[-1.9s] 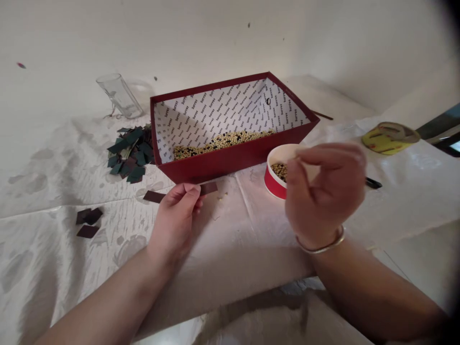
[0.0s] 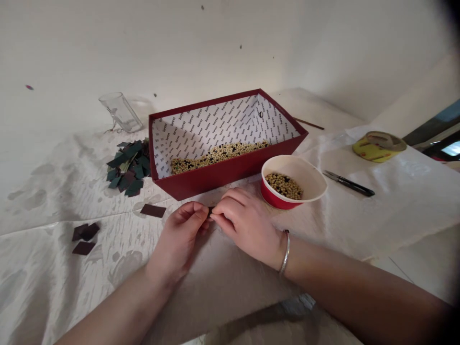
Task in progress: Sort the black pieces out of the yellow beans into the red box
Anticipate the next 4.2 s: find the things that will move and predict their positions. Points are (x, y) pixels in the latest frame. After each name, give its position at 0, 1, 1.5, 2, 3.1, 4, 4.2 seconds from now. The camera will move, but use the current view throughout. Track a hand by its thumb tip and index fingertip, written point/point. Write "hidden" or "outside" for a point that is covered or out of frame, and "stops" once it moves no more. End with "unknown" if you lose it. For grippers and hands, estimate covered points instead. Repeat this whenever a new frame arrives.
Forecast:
small dark brown fabric piece: (211, 212) (204, 202) (199, 199) (206, 204) (208, 205) (203, 203) (205, 208)
left hand: (210, 209)/(206, 220) (199, 199)/(196, 207) (192, 197)/(191, 203) (200, 201)/(198, 209) (204, 203)/(199, 210) (199, 202)/(197, 210) (203, 204)/(200, 214)
right hand: (214, 212)/(217, 220) (263, 184)/(264, 190) (222, 216)/(213, 208) (218, 206)/(217, 210) (299, 167)/(311, 148) (213, 202)/(214, 208) (210, 210)/(210, 215)

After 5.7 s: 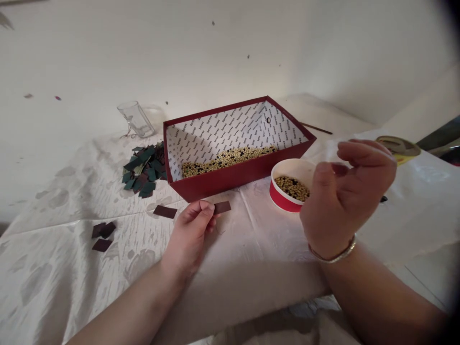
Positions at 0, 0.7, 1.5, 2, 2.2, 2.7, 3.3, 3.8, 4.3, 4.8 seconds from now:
small dark brown fabric piece: (221, 207) (228, 220) (226, 216) (220, 216) (211, 211) (211, 229) (210, 233) (210, 236) (209, 250) (211, 259)
left hand: (215, 204)/(213, 213) (223, 215)/(222, 225) (218, 212)/(218, 220) (216, 209)/(216, 215) (214, 211)/(215, 203) (222, 152)/(214, 149) (214, 176)/(214, 176) (208, 162)/(208, 166) (251, 164)/(243, 167) (238, 199)/(238, 202)
right hand: (321, 165)/(331, 148) (233, 219)/(237, 225) (231, 228)/(230, 223) (219, 222)/(222, 221) (216, 223)/(215, 222) (216, 238)/(218, 236) (217, 241)/(219, 239) (218, 243)/(220, 242) (218, 257)/(218, 253) (220, 263)/(222, 259)

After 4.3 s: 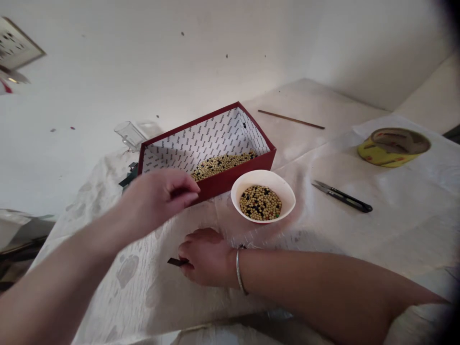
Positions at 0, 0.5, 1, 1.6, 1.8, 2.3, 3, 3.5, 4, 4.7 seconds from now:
small dark brown fabric piece: (176, 262) (177, 270) (177, 269) (189, 229) (192, 221) (186, 215) (189, 217) (189, 216) (190, 215) (193, 214)
left hand: (194, 191)/(192, 193) (210, 213)/(212, 214) (204, 221)/(208, 207) (188, 220)/(187, 231) (192, 214)/(190, 223) (178, 210)/(188, 221) (190, 223)/(192, 220) (191, 222)/(191, 216) (186, 215)/(187, 219) (187, 214)/(189, 218)
right hand: (182, 268)/(186, 264) (183, 275)/(189, 269) (183, 274)/(191, 269) (188, 238)/(195, 239) (192, 228)/(198, 231) (194, 214)/(197, 216) (193, 219)/(193, 214) (196, 220)/(193, 213) (201, 215)/(196, 210) (215, 218)/(213, 224)

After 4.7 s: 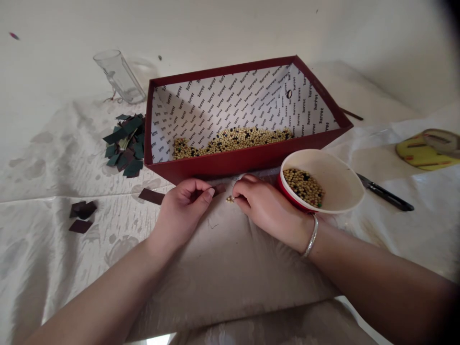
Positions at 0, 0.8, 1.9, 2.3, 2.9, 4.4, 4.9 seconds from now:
small dark brown fabric piece: (218, 190) (226, 203) (220, 193) (220, 192) (211, 186) (223, 198) (217, 193)
left hand: (212, 190)/(212, 194) (226, 199)/(223, 210) (215, 190)/(211, 201) (216, 190)/(211, 199) (204, 185)/(202, 190) (221, 197)/(216, 210) (211, 189)/(208, 203)

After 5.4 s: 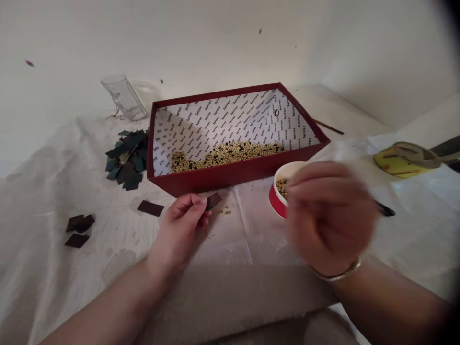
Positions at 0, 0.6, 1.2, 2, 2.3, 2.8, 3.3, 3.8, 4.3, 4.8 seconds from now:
small dark brown fabric piece: (213, 201) (209, 200) (219, 208) (218, 210) (215, 212) (214, 209) (215, 210) (217, 205) (217, 205) (207, 197)
left hand: (208, 199)/(205, 211) (205, 197)/(202, 204) (217, 205)/(214, 217) (216, 206)/(211, 220) (214, 204)/(210, 218) (215, 202)/(210, 216) (215, 204)/(210, 218) (213, 202)/(206, 213) (213, 201)/(207, 212) (205, 196)/(200, 201)
right hand: (263, 212)/(256, 212) (229, 209)/(227, 216) (223, 207)/(223, 216) (222, 207)/(224, 216) (218, 209)/(218, 214) (219, 209)/(220, 210) (218, 209)/(221, 210) (295, 186)/(303, 190) (419, 147)/outside (225, 219)/(223, 218)

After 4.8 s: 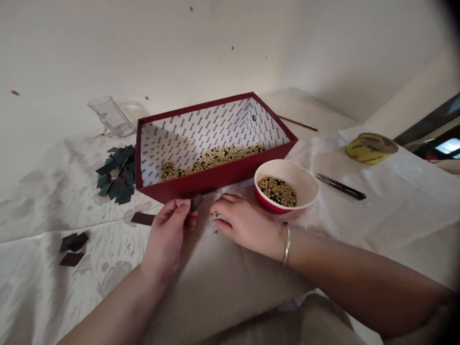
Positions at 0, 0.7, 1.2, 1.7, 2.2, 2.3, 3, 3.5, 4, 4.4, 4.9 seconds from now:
small dark brown fabric piece: (195, 202) (206, 211) (206, 212) (206, 213) (208, 216) (208, 215) (207, 209) (203, 206) (202, 205) (203, 212) (205, 215)
left hand: (193, 201)/(189, 206) (204, 209)/(200, 219) (205, 209)/(200, 221) (204, 209)/(202, 220) (207, 211)/(205, 222) (207, 210)/(205, 222) (203, 207)/(201, 217) (200, 205)/(197, 213) (200, 203)/(195, 212) (204, 208)/(200, 214) (207, 209)/(204, 218)
right hand: (215, 221)/(213, 220) (210, 210)/(214, 219) (215, 211)/(212, 215) (215, 212)/(212, 214) (215, 212)/(213, 215) (218, 209)/(216, 210) (244, 194)/(246, 204) (290, 159)/(290, 161) (214, 218)/(213, 221) (207, 211)/(210, 218) (209, 211)/(210, 218)

